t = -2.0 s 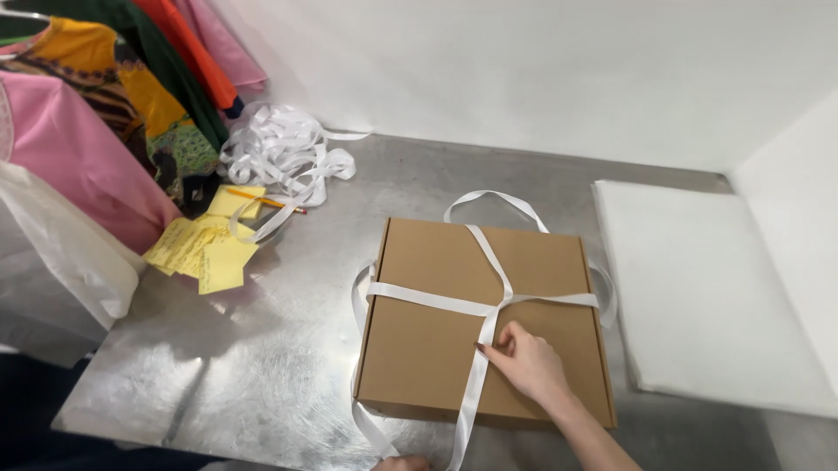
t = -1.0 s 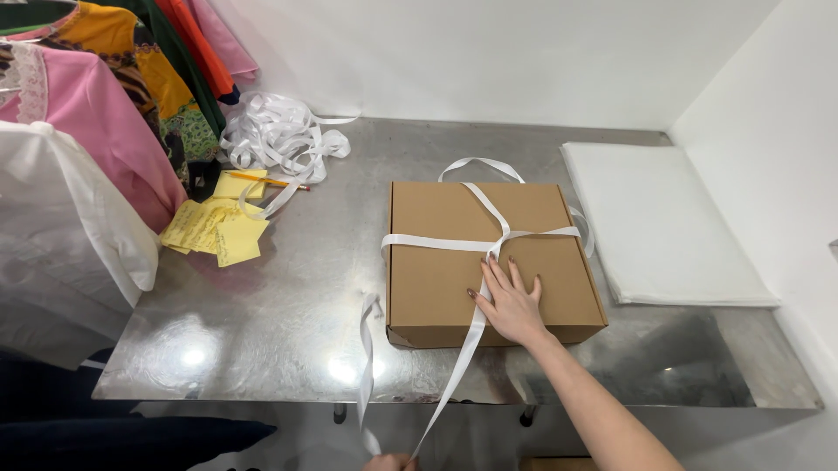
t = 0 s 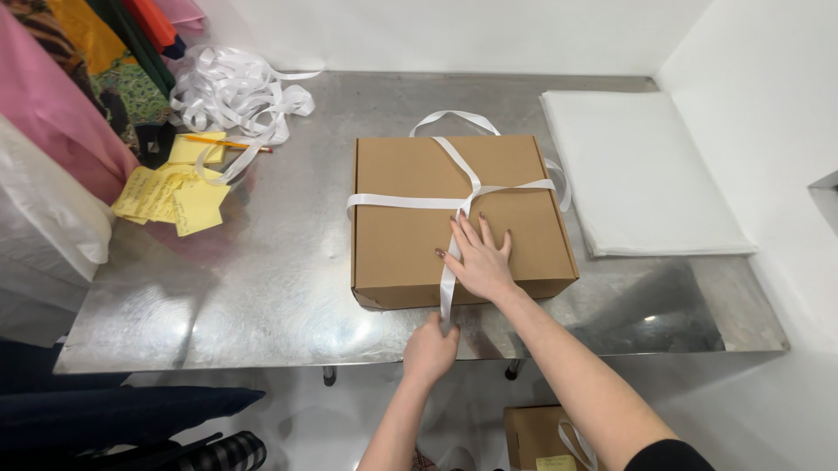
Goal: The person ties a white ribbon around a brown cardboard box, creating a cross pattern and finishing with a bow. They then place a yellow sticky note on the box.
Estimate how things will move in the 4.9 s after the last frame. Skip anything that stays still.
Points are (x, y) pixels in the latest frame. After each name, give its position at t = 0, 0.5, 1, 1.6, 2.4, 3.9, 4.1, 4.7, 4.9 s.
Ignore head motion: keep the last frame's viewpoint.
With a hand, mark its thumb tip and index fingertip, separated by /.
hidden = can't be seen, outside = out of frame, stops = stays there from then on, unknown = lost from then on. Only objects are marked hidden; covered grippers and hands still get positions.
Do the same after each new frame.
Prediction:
white ribbon strip: (467, 203) (467, 202) (468, 201) (474, 197) (465, 193) (467, 217) (467, 223) (466, 232) (465, 223)
left hand: (455, 327)/(442, 324) (458, 323)/(467, 336) (421, 287)/(409, 300) (451, 169)/(452, 171) (444, 144)/(439, 156) (470, 134)/(471, 136) (468, 130)/(455, 146) (466, 136)/(444, 154) (467, 134)/(444, 153)
right hand: (441, 251)/(452, 222) (441, 249)/(453, 219) (460, 238)/(477, 228) (466, 233)/(473, 240) (479, 228)/(480, 237) (463, 326)/(466, 335) (467, 331)/(470, 339) (481, 327)/(477, 328) (477, 318)/(473, 319)

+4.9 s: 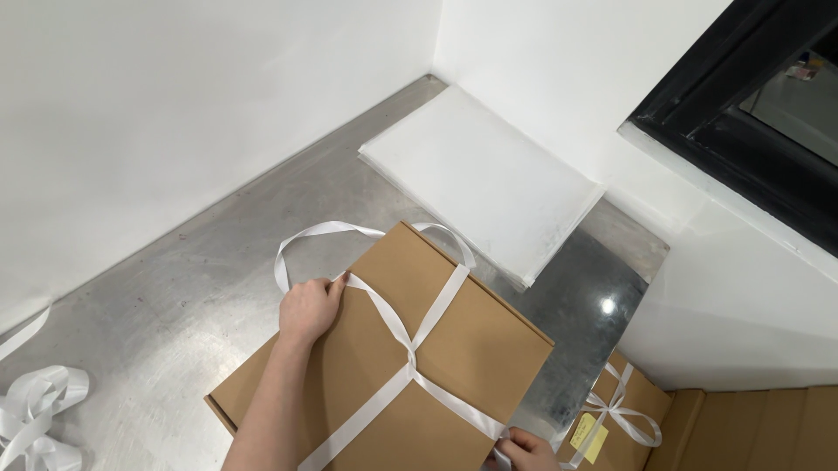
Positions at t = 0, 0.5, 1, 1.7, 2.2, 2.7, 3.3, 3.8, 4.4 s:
brown cardboard box: (384, 370) (385, 369) (383, 366) (384, 353) (373, 354) (380, 356) (358, 337) (317, 306) (290, 266)
white ribbon strip: (412, 364) (404, 362) (398, 349) (394, 317) (382, 302) (379, 293) (369, 267) (400, 281) (355, 260)
left hand: (342, 275)/(330, 309) (341, 270)/(330, 310) (334, 265)/(315, 302) (329, 252)/(320, 290) (313, 252)/(312, 280) (323, 251)/(293, 255) (436, 407)/(448, 270) (389, 318)/(360, 204) (368, 276)/(308, 176)
right hand: (493, 441)/(493, 447) (491, 450)/(484, 438) (506, 466)/(501, 465) (526, 442)/(518, 440) (507, 404)/(505, 407) (505, 391)/(501, 401) (480, 351)/(469, 357) (409, 311)/(401, 320) (339, 297)/(347, 303)

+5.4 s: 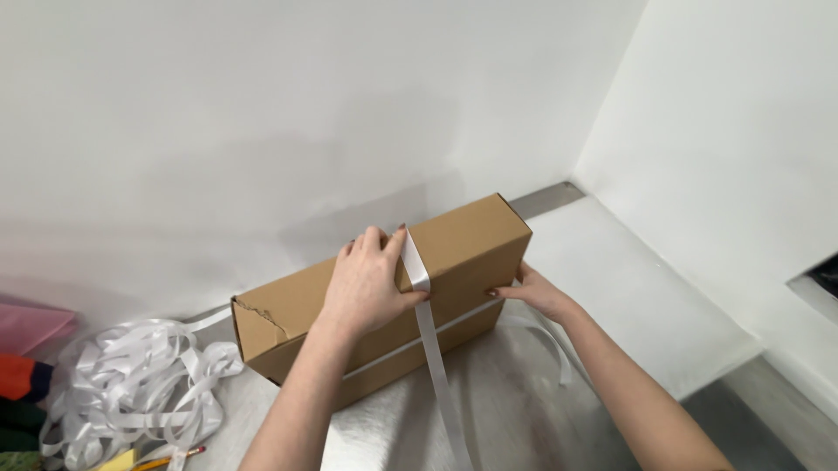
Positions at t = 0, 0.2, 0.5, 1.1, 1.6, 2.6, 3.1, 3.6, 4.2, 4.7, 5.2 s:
brown cardboard box: (386, 301) (391, 299) (398, 299) (396, 300) (394, 325) (378, 328) (349, 323) (351, 324) (370, 330) (387, 336) (399, 354)
white ribbon strip: (423, 294) (420, 294) (407, 285) (407, 285) (407, 285) (397, 314) (366, 302) (368, 308) (388, 311) (403, 307) (403, 329)
left hand: (423, 298)/(400, 232) (423, 297)/(398, 232) (389, 307)/(319, 236) (327, 383)/(307, 353) (322, 373)/(305, 351) (304, 378)/(301, 366) (287, 367)/(283, 367) (293, 364)/(292, 363) (306, 369)/(309, 366) (319, 369)/(320, 375) (328, 382)/(330, 396)
right hand: (485, 297)/(499, 254) (481, 293)/(485, 260) (492, 292)/(482, 267) (487, 295)/(479, 268) (475, 269)/(472, 263) (511, 323)/(510, 313) (548, 360)/(550, 366) outside (494, 371)/(500, 368) outside unknown

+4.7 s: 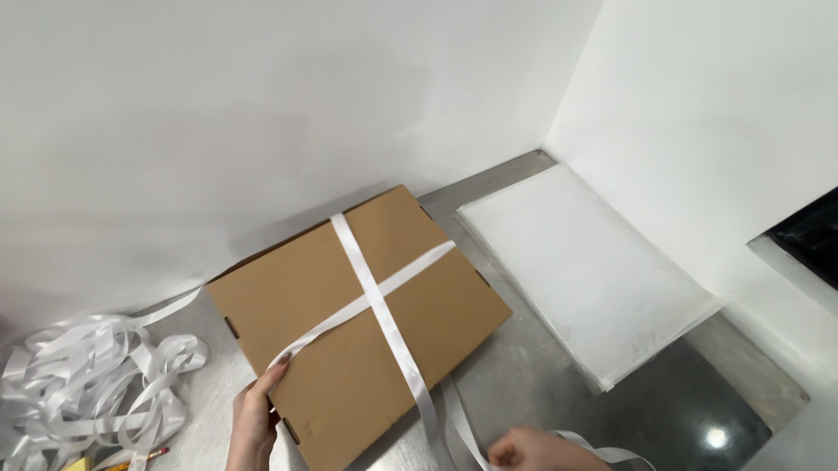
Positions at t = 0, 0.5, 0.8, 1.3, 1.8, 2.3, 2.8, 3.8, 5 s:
brown cardboard box: (360, 321) (373, 341) (376, 357) stops
white ribbon strip: (375, 296) (377, 315) (378, 328) (381, 334) (390, 338) (394, 338) (401, 344) (417, 375) outside
left hand: (286, 364)/(289, 369) (298, 376)/(302, 389) (311, 393)/(249, 397) (440, 430)/(431, 437) (446, 442)/(456, 464) (470, 461)/outside outside outside (433, 420)/(460, 400)

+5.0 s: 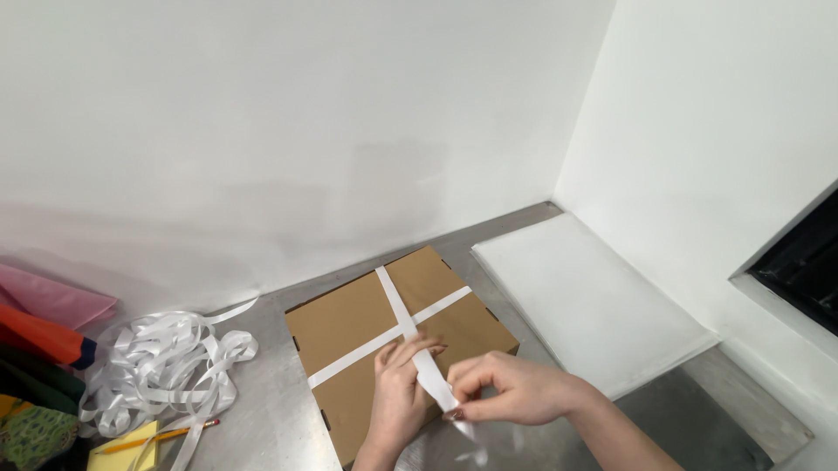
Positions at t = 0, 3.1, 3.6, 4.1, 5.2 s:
white ribbon strip: (409, 330) (372, 376) (367, 378) (363, 369) (374, 380)
right hand: (454, 413)/(472, 422) (361, 305)/(362, 301) (352, 306)/(349, 304) (367, 298)/(370, 292) (364, 300)/(372, 302)

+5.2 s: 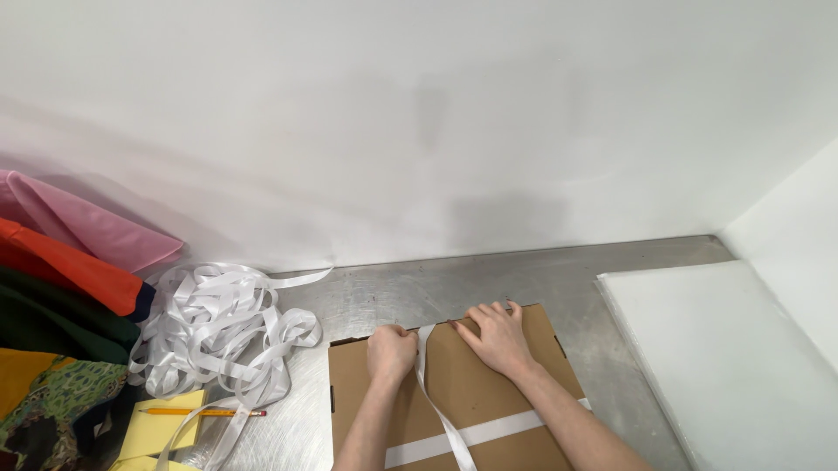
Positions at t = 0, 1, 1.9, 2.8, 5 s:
brown cardboard box: (461, 412) (466, 415) (467, 417) (460, 412) outside
white ribbon strip: (454, 437) (441, 440) (449, 450) (434, 435) (454, 425)
left hand: (409, 341)/(414, 347) (429, 329)/(428, 338) (354, 347)/(346, 352) (468, 321)/(459, 326) outside
right hand: (459, 324)/(467, 326) (511, 300)/(522, 312) (533, 314)/(523, 316) (538, 326)/(534, 312) outside

